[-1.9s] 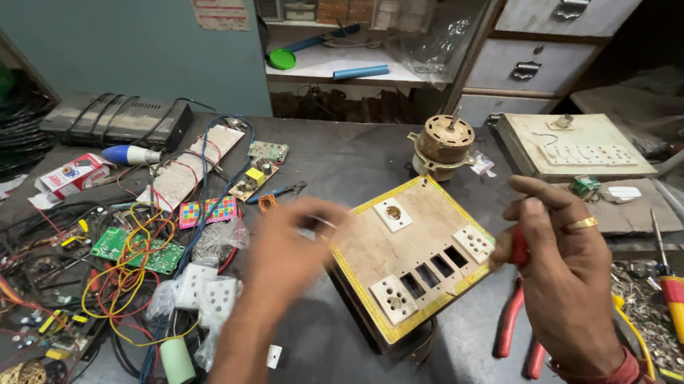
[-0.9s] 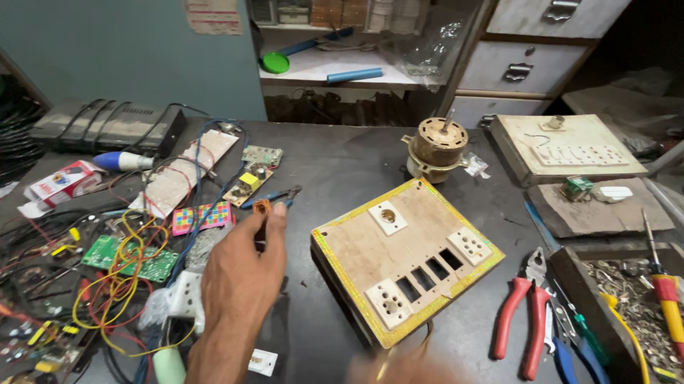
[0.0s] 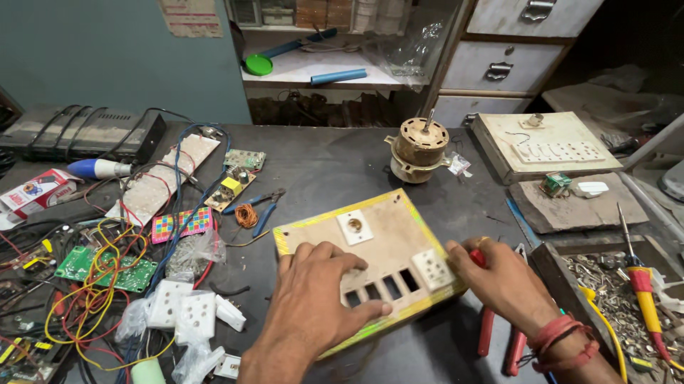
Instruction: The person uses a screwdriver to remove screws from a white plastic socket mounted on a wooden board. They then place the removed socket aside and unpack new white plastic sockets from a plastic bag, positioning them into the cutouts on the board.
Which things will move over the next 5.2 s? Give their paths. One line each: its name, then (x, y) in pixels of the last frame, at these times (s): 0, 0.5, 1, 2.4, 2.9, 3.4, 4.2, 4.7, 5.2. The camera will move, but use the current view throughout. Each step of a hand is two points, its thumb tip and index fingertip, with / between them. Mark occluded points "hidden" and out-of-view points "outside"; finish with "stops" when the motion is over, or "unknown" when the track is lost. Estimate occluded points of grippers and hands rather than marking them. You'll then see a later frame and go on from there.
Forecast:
wooden switchboard box with yellow edging: (369, 267) (356, 272) (353, 273) (357, 264) (357, 264) (355, 269) (362, 276) stops
red-handled screwdriver: (477, 258) (436, 280) (431, 288) (422, 304) (504, 245) (462, 271) (458, 239) (455, 240) (453, 242)
white plastic socket: (358, 308) (315, 313) (307, 305) (359, 282) (452, 237) (451, 255) stops
left hand: (382, 315)/(357, 266) (327, 339)/(314, 286) (331, 308)/(318, 277) (328, 221)/(399, 233) (323, 208)/(357, 230) (329, 246)/(272, 227) (437, 329)/(409, 273) (437, 327)/(410, 277) (433, 321)/(408, 278)
right hand: (450, 248)/(460, 259) (405, 309)/(409, 265) (403, 334)/(394, 274) (379, 311)/(372, 289) (467, 245)/(469, 225) (426, 274)/(442, 261) (459, 232)/(465, 205) (450, 239)/(465, 205) (442, 239)/(468, 204)

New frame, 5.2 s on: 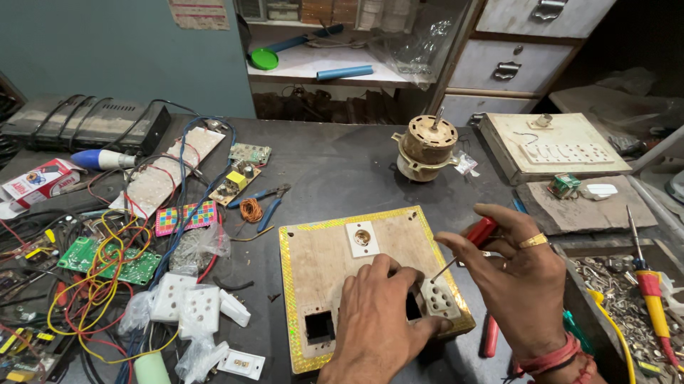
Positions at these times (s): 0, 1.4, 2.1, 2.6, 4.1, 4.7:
red-handled screwdriver: (464, 247) (458, 260) (457, 264) (453, 251) (445, 257) (455, 265)
right hand: (452, 244)/(480, 209) (473, 224)/(452, 209) (471, 227)/(456, 217) (467, 209)/(446, 207) (457, 221)/(446, 227) (472, 232)/(463, 223)

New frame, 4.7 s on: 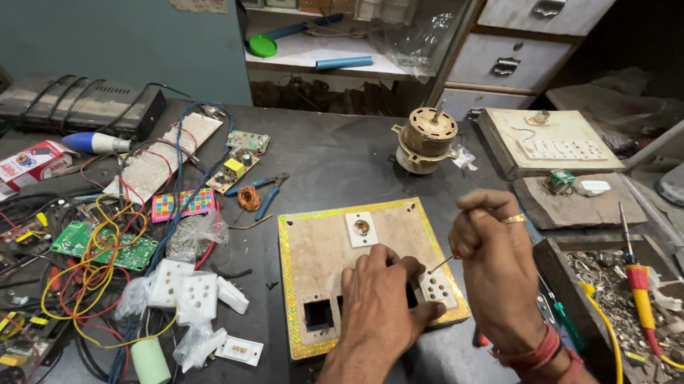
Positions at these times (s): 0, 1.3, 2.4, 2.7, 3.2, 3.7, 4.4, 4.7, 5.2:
left hand: (441, 311)/(418, 273) (435, 268)/(427, 264) (450, 308)/(429, 265) (451, 318)/(430, 271) stops
right hand: (477, 218)/(469, 210) (442, 227)/(441, 224) (460, 232)/(458, 202) (460, 231)/(460, 205) (453, 231)/(456, 208) (453, 239)/(454, 216) (461, 235)/(454, 209) (463, 235)/(465, 210) (464, 232)/(461, 206)

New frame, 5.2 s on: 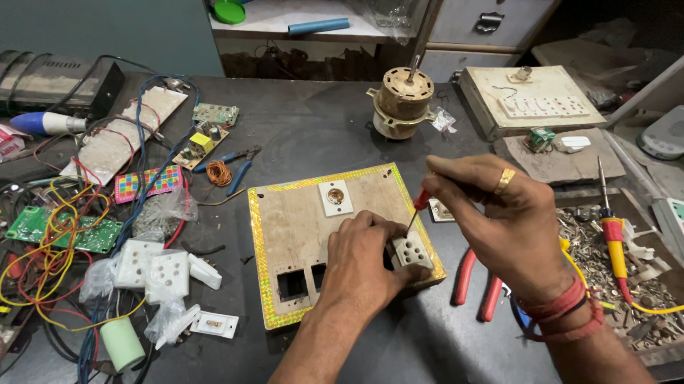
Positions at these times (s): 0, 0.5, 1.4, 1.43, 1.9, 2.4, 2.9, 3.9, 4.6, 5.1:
red-handled screwdriver: (421, 202) (422, 202) (423, 197) (426, 199) (424, 198) (425, 194) (428, 196) (441, 187) (432, 230) (475, 194)
left hand: (426, 277)/(404, 232) (422, 272)/(403, 226) (408, 249)/(400, 230) (408, 249)/(401, 230) (404, 243)/(403, 231) (403, 246)/(401, 231) (404, 244)/(402, 228) (403, 245)/(401, 230) (386, 245)/(390, 209) (405, 260)/(399, 222)
right hand: (434, 189)/(430, 163) (435, 192)/(425, 164) (432, 185)/(428, 160) (433, 184)/(430, 160) (439, 186)/(429, 159) (440, 184)/(434, 159) (441, 183)/(435, 159) (457, 171)/(450, 146) (405, 239)/(407, 228) (449, 190)/(449, 175)

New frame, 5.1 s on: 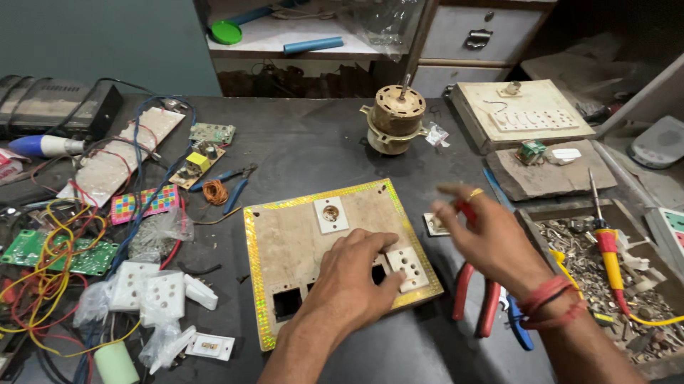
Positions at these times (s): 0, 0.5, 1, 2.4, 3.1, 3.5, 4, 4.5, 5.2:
wooden switchboard box with yellow edging: (339, 259) (320, 247) stops
red-handled screwdriver: (465, 210) (429, 219) (420, 223) (419, 226) (423, 228) (423, 227) (416, 226) (416, 229) (418, 232)
left hand: (398, 278)/(391, 239) (387, 268)/(379, 229) (387, 270)/(379, 227) (380, 369)/(369, 322) (346, 303)/(334, 266) (429, 326)/(410, 274) (397, 284)/(381, 229) stops
right hand: (439, 206)/(440, 192) (435, 203)/(431, 175) (424, 217)/(422, 187) (421, 216)/(419, 198) (418, 218)/(418, 201) (420, 216)/(419, 198) (417, 217)/(417, 185) (420, 216)/(416, 196) (443, 190)/(415, 189)

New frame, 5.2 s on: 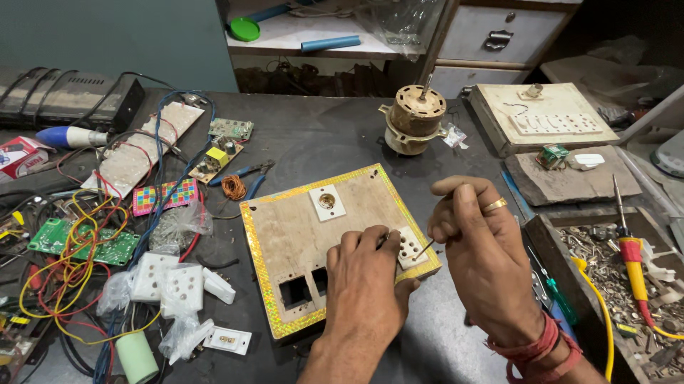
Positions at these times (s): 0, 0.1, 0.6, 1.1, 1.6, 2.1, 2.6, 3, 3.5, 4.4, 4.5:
right hand: (468, 192)/(438, 190) (461, 197)/(434, 191) (454, 189)/(453, 186) (446, 203)/(425, 187) (463, 199)/(448, 216) (449, 203)/(431, 186) (449, 207)/(451, 188) (442, 208)/(447, 189) (445, 205)/(441, 201) (474, 194)/(452, 179) (471, 193)/(459, 177)

